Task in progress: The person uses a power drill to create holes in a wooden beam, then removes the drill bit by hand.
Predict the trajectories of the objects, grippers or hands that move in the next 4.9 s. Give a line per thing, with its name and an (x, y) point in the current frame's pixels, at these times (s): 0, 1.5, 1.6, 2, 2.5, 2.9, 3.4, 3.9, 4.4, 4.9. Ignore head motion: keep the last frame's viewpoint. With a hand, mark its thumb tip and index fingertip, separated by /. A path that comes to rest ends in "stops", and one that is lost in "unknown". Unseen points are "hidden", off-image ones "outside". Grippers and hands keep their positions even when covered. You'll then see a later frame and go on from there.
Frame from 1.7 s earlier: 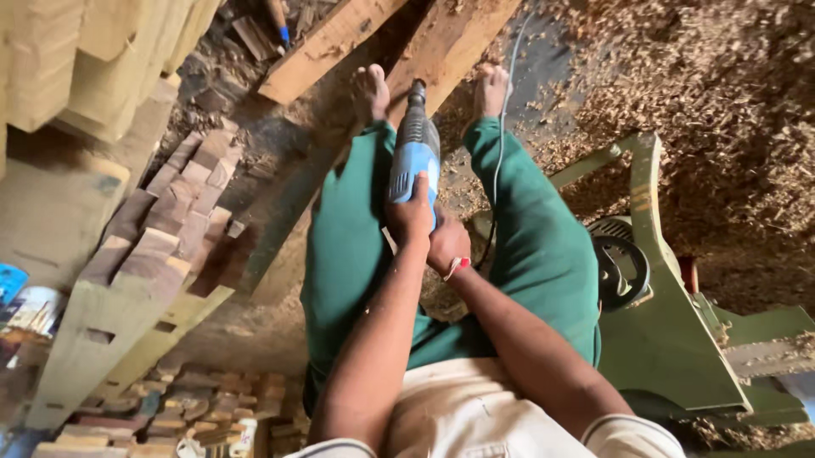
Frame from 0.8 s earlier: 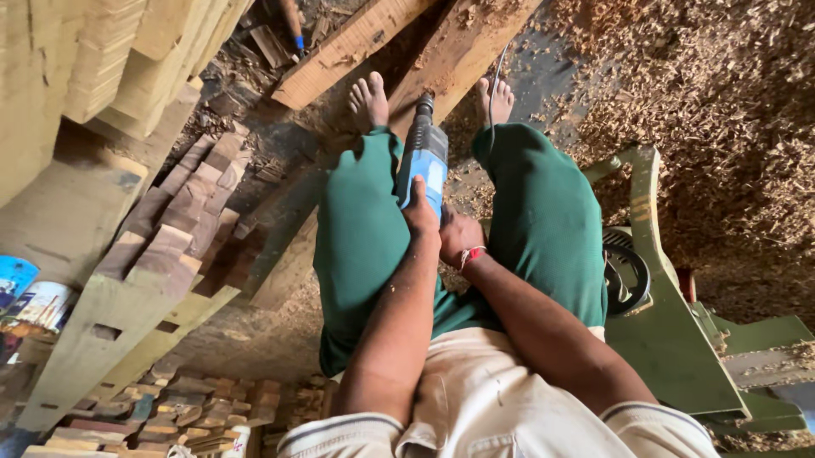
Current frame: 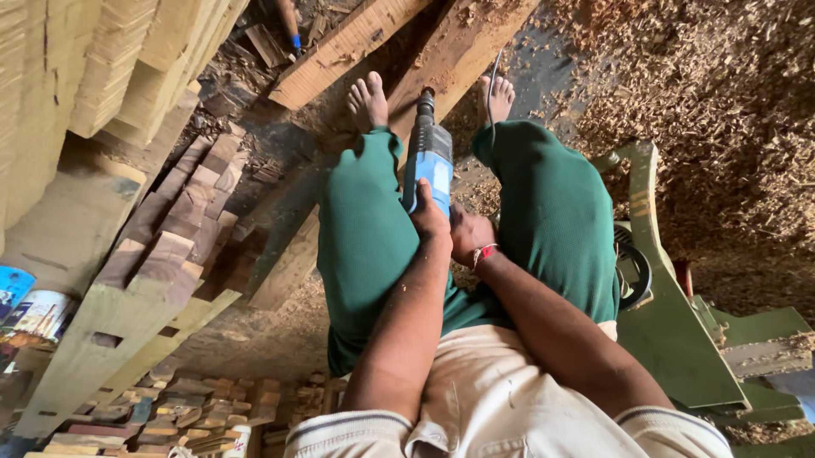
left hand: (423, 180)/(393, 209) (431, 171)/(400, 190) (438, 171)/(407, 168) (449, 176)/(412, 163) (422, 178)/(392, 197) (424, 181)/(394, 201) (422, 181)/(397, 192) (423, 182)/(394, 205) stops

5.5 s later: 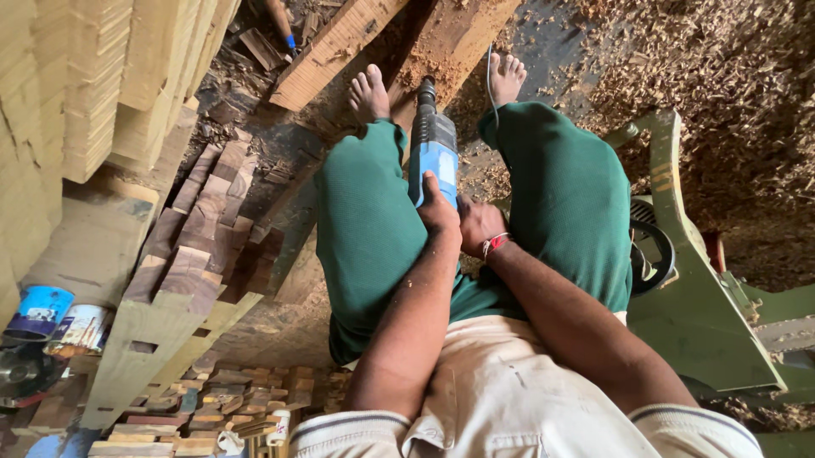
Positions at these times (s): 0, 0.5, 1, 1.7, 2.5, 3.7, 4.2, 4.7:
left hand: (428, 172)/(406, 198) (428, 173)/(405, 198) (428, 172)/(403, 201) (426, 171)/(400, 199) (425, 171)/(400, 201) (426, 172)/(405, 199) (428, 172)/(407, 192) (433, 168)/(404, 172)

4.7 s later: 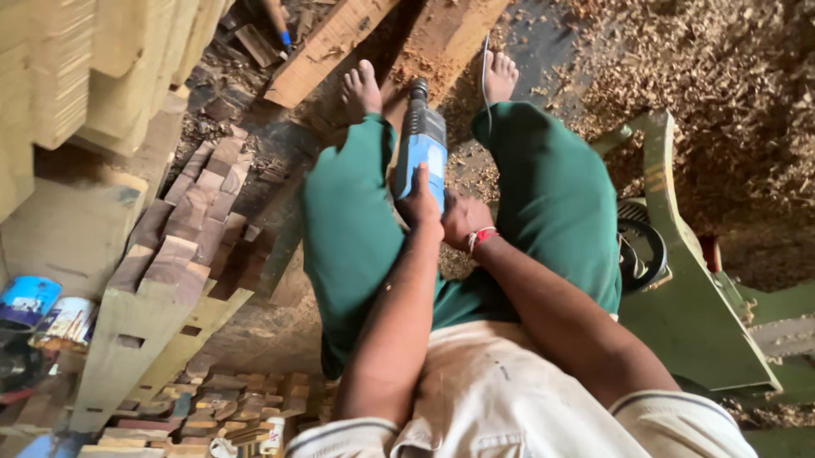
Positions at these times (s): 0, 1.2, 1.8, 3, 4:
blue and black corded power drill: (422, 148) (421, 141) (422, 129) (421, 137) (414, 148)
left hand: (423, 166)/(394, 171) (416, 155)/(397, 151) (417, 151)/(397, 148) (411, 161)/(392, 158) (392, 176)/(398, 168)

